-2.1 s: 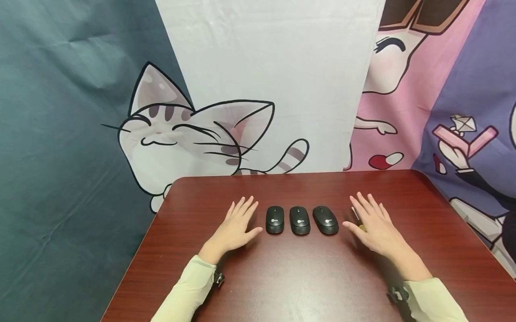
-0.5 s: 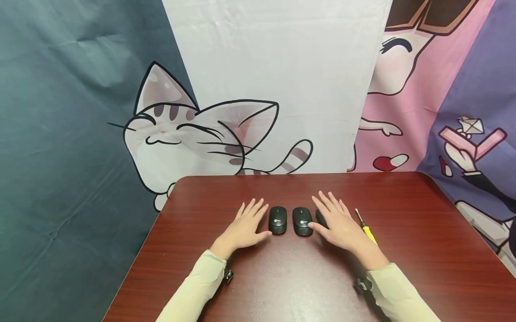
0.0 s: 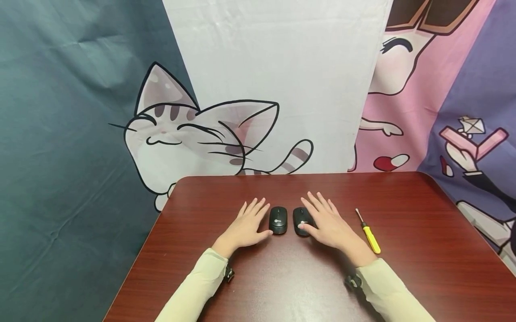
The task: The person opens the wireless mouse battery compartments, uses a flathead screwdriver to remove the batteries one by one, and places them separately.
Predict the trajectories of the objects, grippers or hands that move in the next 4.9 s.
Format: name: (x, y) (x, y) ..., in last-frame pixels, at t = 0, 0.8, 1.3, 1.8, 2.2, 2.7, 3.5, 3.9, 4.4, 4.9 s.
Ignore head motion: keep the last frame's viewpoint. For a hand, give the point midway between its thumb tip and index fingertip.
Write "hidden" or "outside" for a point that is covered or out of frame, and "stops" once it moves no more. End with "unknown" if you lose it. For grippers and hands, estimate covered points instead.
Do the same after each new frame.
black wireless mouse: (278, 220) (278, 220) (278, 220) (278, 220) (276, 221) (276, 216) (284, 212) (290, 218) (294, 230) (297, 236)

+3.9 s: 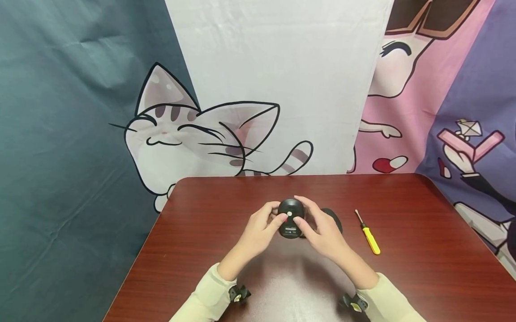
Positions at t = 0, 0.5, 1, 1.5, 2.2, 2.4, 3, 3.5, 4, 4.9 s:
black wireless mouse: (291, 218) (295, 230) (298, 236) (301, 239) (303, 240) (304, 241) (304, 243) (305, 243) (305, 242) (301, 244)
black battery cover: hidden (296, 213) (299, 218) (302, 221) (304, 223) (305, 223) (306, 225) (306, 223) (306, 224) (304, 214)
left hand: (285, 213) (291, 221) (294, 226) (297, 228) (299, 225) (298, 226) (299, 228) (303, 233) (302, 233) (298, 234)
right hand: (295, 210) (299, 221) (301, 225) (304, 229) (307, 230) (307, 231) (309, 232) (311, 229) (310, 226) (309, 217)

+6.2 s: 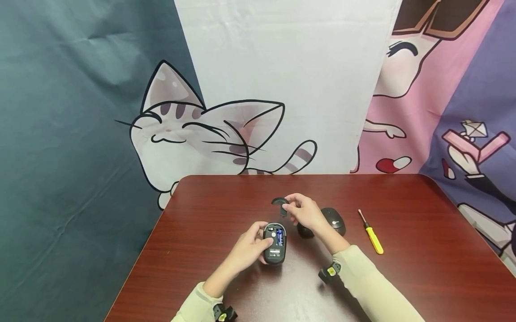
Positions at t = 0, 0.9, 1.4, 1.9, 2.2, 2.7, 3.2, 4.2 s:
black wireless mouse: (274, 243) (262, 244) (262, 244) (263, 243) (265, 238) (271, 234) (276, 229) (285, 223)
black battery cover: (281, 202) (273, 211) stops
blue battery: (280, 237) (266, 237) (267, 238) (268, 236) (270, 232) (277, 229) (283, 225) (293, 221)
left hand: (272, 234) (258, 235) (259, 236) (260, 234) (261, 228) (268, 225) (273, 221) (283, 216)
right hand: (283, 204) (274, 211) (276, 213) (277, 211) (282, 207) (300, 203) (320, 205) (358, 219)

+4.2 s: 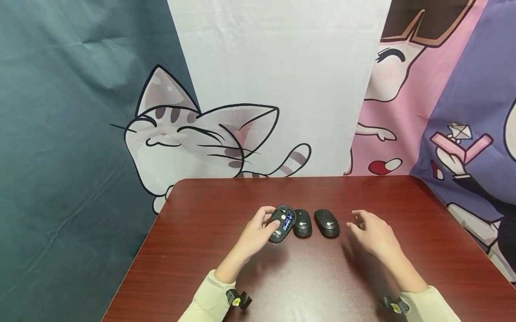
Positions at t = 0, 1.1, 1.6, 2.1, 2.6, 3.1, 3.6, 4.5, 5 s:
black wireless mouse: (281, 224) (291, 223) (294, 224) (296, 225) (295, 226) (297, 227) stops
yellow-handled screwdriver: hidden (365, 232) (365, 233) (365, 232) (374, 225) (369, 216) (367, 224) (347, 232) (340, 238)
blue battery: (288, 222) (298, 225) (302, 227) (304, 230) (304, 231) stops
left hand: (278, 217) (288, 218) (291, 220) (295, 220) (294, 222) stops
right hand: (352, 219) (369, 237) (368, 242) (373, 245) (382, 226) (380, 215) (380, 219) (357, 233) (343, 240)

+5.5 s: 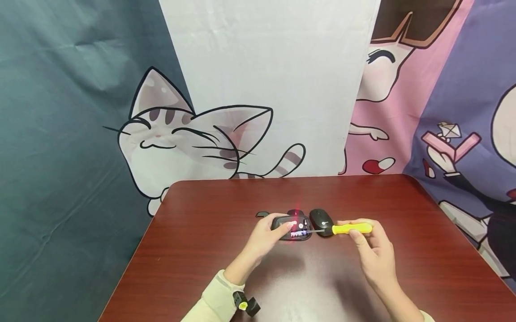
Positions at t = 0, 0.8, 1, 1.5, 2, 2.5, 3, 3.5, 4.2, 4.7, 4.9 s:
black wireless mouse: (291, 228) (289, 228) (289, 227) (288, 227) (288, 228) (290, 228) (288, 230) (285, 231) (284, 233) stops
yellow-handled screwdriver: (339, 230) (338, 228) (335, 228) (332, 229) (331, 225) (340, 222) (349, 215) (357, 218) (350, 227) stops
blue battery: (299, 233) (297, 232) (296, 231) (295, 231) (295, 231) (298, 231) (295, 233) (292, 235) (291, 237) stops
left hand: (291, 222) (289, 221) (288, 221) (288, 222) (287, 223) (289, 223) (286, 225) (283, 226) (282, 228) stops
right hand: (350, 229) (353, 227) (351, 228) (348, 229) (347, 226) (355, 220) (359, 217) (357, 222) (351, 237) stops

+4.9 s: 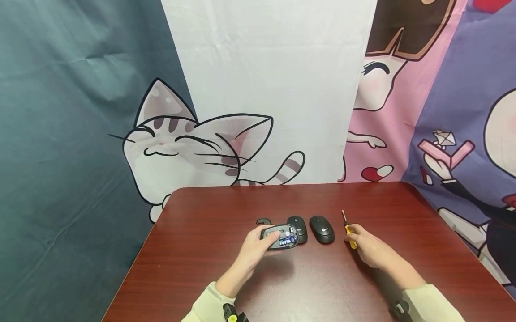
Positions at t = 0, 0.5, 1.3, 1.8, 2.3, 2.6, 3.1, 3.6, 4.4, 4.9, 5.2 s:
black wireless mouse: (280, 237) (280, 235) (282, 237) (283, 238) (282, 239) (282, 241) (279, 246) (273, 246) (268, 245) stops
blue battery: (287, 241) (287, 239) (289, 240) (290, 241) (290, 243) (290, 245) (287, 249) (288, 246) (284, 226) (279, 220) (280, 219)
left hand: (278, 231) (278, 230) (279, 232) (279, 232) (280, 234) (280, 235) (278, 240) (272, 241) (265, 242) stops
right hand: (351, 244) (346, 236) (313, 238) (303, 243) (298, 245) (297, 248) (294, 251) (295, 247) (291, 227) (286, 220) (285, 218)

